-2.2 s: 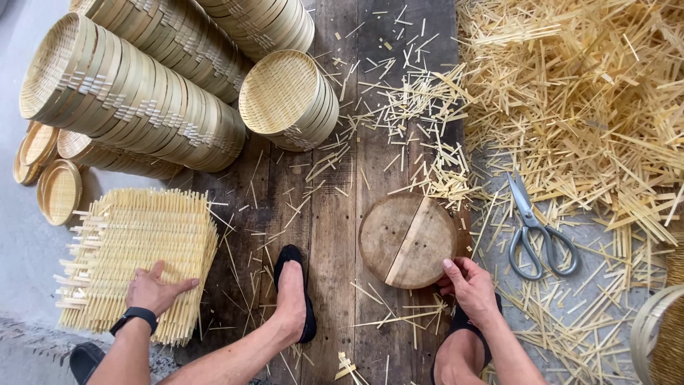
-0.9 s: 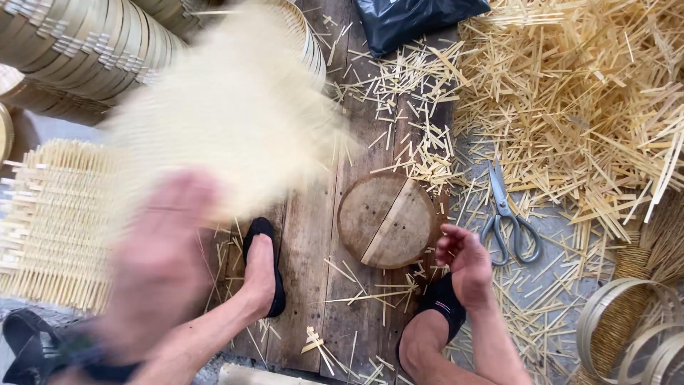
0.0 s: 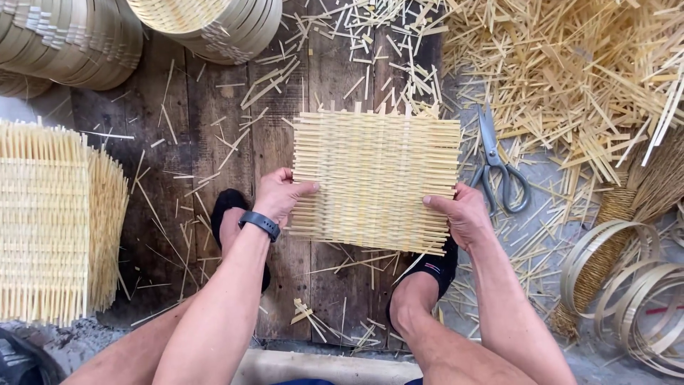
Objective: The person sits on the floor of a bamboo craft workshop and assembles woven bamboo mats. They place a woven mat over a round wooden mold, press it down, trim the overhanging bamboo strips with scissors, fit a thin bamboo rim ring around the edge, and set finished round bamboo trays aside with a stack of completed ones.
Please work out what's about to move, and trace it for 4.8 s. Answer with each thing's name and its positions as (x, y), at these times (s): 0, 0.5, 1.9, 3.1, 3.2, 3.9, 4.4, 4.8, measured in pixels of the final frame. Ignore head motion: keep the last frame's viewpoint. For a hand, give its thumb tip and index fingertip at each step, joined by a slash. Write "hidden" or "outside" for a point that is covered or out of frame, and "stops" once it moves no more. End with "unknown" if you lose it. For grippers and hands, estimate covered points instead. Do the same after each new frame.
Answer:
woven bamboo mat: (374, 180) (385, 177) (388, 190) stops
thin bamboo rim ring: hidden hidden outside outside outside (452, 178) (410, 235) (385, 187)
left hand: (316, 186)/(307, 176) (359, 225)/(337, 230) (421, 293)/(409, 275) (432, 244)/(445, 289) (435, 222)/(436, 296) (313, 162)/(337, 168) (333, 159)/(326, 186) (324, 168)/(323, 162)
right hand: (426, 201)/(428, 186) (431, 200)/(435, 185) (651, 292)/(652, 285) (460, 331)/(467, 314) (455, 317)/(448, 312) (630, 185)/(574, 224) (529, 185)/(540, 226) (445, 182)/(453, 180)

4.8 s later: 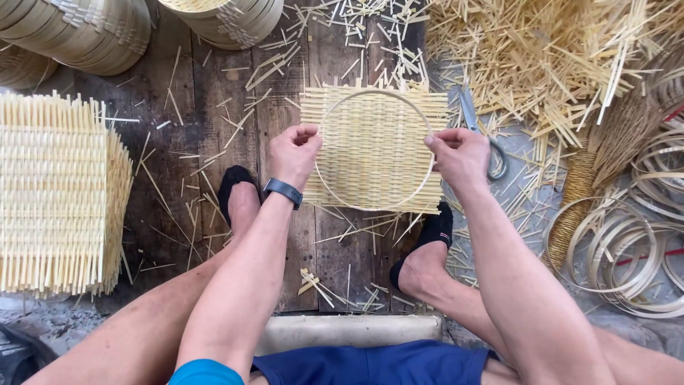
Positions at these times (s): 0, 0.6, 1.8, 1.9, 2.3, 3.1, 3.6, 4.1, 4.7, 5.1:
woven bamboo mat: (374, 149) (374, 149) (374, 149) (374, 149) (391, 118) (373, 136) (368, 136) (368, 144) (430, 87) (377, 122)
thin bamboo rim ring: (375, 150) (373, 146) (375, 160) (372, 154) (378, 146) (369, 152) (364, 151) (363, 157) (410, 97) (362, 138)
left hand: (318, 135)/(317, 130) (319, 141)/(320, 133) (322, 152)/(317, 146) (341, 120)/(335, 112) (368, 94)/(368, 90) (366, 96)/(361, 105) (359, 95)/(348, 106) (338, 97)/(328, 123) (396, 118)/(373, 103) (373, 182)/(349, 145)
right hand: (428, 140)/(435, 140) (425, 144)/(428, 137) (424, 151)/(429, 142) (379, 163)/(398, 119) (342, 197)/(346, 152) (380, 100)/(380, 100) (390, 96)/(393, 105) (393, 100)/(393, 121) (574, 108)/(589, 129) (467, 167)/(480, 153)

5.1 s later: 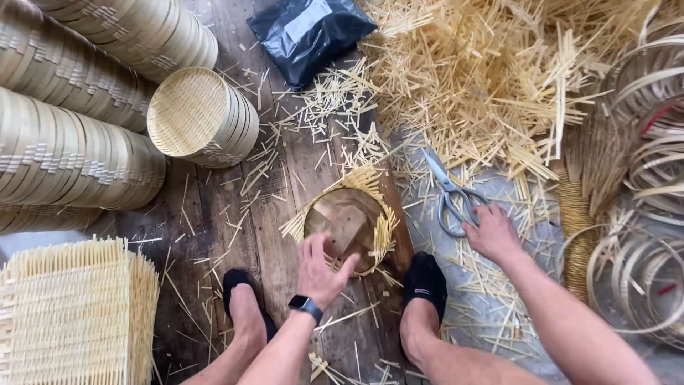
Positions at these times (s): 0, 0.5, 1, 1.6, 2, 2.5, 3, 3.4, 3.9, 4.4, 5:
woven bamboo mat: (344, 219) (348, 222) (360, 222) (363, 234) (366, 235) (362, 237) (359, 228) (355, 231) (349, 225) (355, 227) (356, 234)
round wooden mold: (344, 225) (348, 222) (358, 220) (363, 230) (367, 232) (365, 231) (364, 229) (362, 232) (353, 226) (362, 229) (360, 240)
thin bamboo rim ring: (344, 227) (348, 227) (358, 224) (361, 232) (365, 233) (363, 234) (361, 229) (359, 232) (353, 227) (362, 230) (359, 240)
grey metal scissors: (453, 195) (457, 218) (448, 223) (410, 205) (414, 203) (414, 201) (423, 206) (424, 211) (417, 206) (416, 203) (416, 215)
left hand: (362, 266)/(333, 236) (370, 240)/(352, 206) (386, 245)/(354, 204) (373, 258)/(375, 225) (371, 261)/(376, 239) (373, 248)/(344, 204) (363, 248)/(361, 201) (351, 252)/(373, 213) (386, 247)/(368, 216) (378, 258)/(381, 235) (381, 261)/(379, 245)
right hand: (464, 226)/(476, 208) (459, 249)/(467, 238) (445, 240)/(467, 222) (420, 212)/(442, 202) (425, 207)/(445, 197) (430, 206)/(446, 200) (447, 208)/(461, 212) (444, 210)/(453, 210) (443, 211)/(451, 207) (428, 212)/(447, 207) (442, 217)/(448, 213)

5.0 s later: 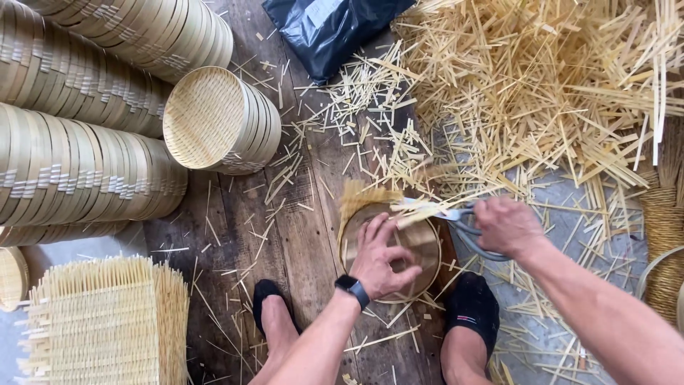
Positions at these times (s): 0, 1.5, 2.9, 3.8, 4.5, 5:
woven bamboo mat: (387, 244) (393, 246) (413, 250) (420, 253) (409, 241) (404, 233)
round wooden mold: (391, 250) (395, 246) (413, 252) (420, 252) (408, 240) (403, 230)
thin bamboo rim ring: (390, 250) (393, 247) (413, 252) (420, 252) (408, 240) (403, 231)
grey metal scissors: (454, 216) (439, 209) (538, 184) stops
left hand: (415, 274)/(413, 255) (388, 269)/(408, 227) (387, 197)/(381, 205) (374, 249)/(368, 244) (387, 274)/(392, 270) (390, 268)/(388, 262)
right hand: (485, 219)/(492, 214) (470, 206)/(476, 200) (440, 216)/(445, 213) (464, 246)/(463, 244) (452, 248)/(451, 253) (441, 249)/(440, 245)

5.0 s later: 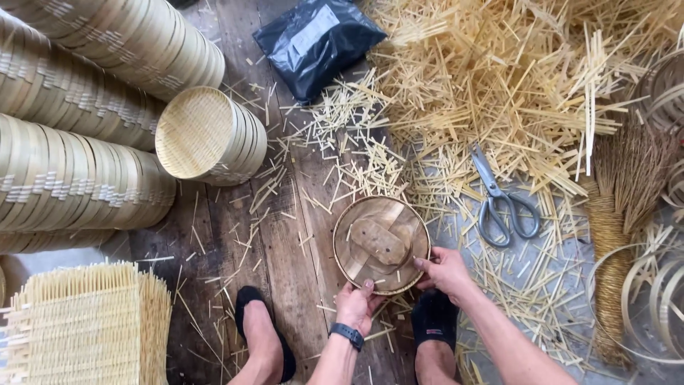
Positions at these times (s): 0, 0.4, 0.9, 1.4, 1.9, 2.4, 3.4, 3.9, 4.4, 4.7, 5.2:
woven bamboo mat: (382, 245) (380, 240) (377, 239) (351, 234) (362, 236) (183, 119) (193, 130) (199, 137) stops
round wooden mold: (382, 244) (394, 243) (395, 249) (484, 223) (505, 243) (508, 242) (511, 244) (431, 239) (372, 248) (371, 247) (366, 243)
thin bamboo rim ring: (382, 245) (383, 240) (385, 242) (352, 235) (364, 237) (185, 119) (195, 130) hidden hidden hidden hidden
woven bamboo mat: (73, 329) (73, 329) (73, 329) (73, 329) (73, 329) (73, 329) (73, 329) (73, 329) (73, 329) (73, 351) (72, 349)
left hand: (369, 280)/(368, 275) (368, 281)/(356, 258) (363, 244)/(363, 230) (307, 254)/(318, 244) (327, 278)/(350, 270) (207, 159)/(219, 155) (213, 171)/(221, 159) (363, 232)/(360, 224) (214, 277)/(173, 251) (167, 333)/(114, 309) (150, 338)/(130, 323)
right hand: (416, 261)/(415, 259) (388, 269)/(420, 230) (398, 266)/(415, 256) (484, 231)/(488, 229) (491, 250)/(533, 245) (496, 252)/(542, 248) (499, 255)/(541, 253) (482, 239)/(459, 233) (421, 261)/(418, 255) (413, 263)/(413, 259) (408, 259)/(407, 253)

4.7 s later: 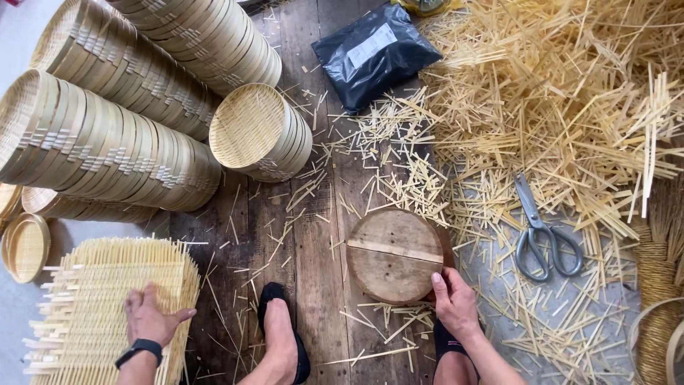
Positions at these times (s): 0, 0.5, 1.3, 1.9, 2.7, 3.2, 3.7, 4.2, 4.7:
woven bamboo mat: (107, 312) (109, 309) (405, 257) (401, 251) (405, 243) (399, 248) stops
thin bamboo rim ring: hidden hidden hidden hidden hidden outside (447, 307) outside (410, 306)
left hand: (188, 311)/(145, 280) (176, 312)/(158, 295) (402, 311)/(401, 285) (359, 261)/(351, 253) (393, 292)/(395, 290) (410, 298)/(413, 309) (402, 261)/(417, 265) (392, 273)/(397, 335) (331, 247)/(363, 261)
right hand: (435, 276)/(435, 273) (431, 271)/(429, 266) (448, 269)/(452, 265) (448, 259)/(452, 250) (463, 257)/(468, 249) outside/(681, 382) (474, 353)/(474, 309) (401, 348)/(398, 336) (473, 260)/(463, 252)

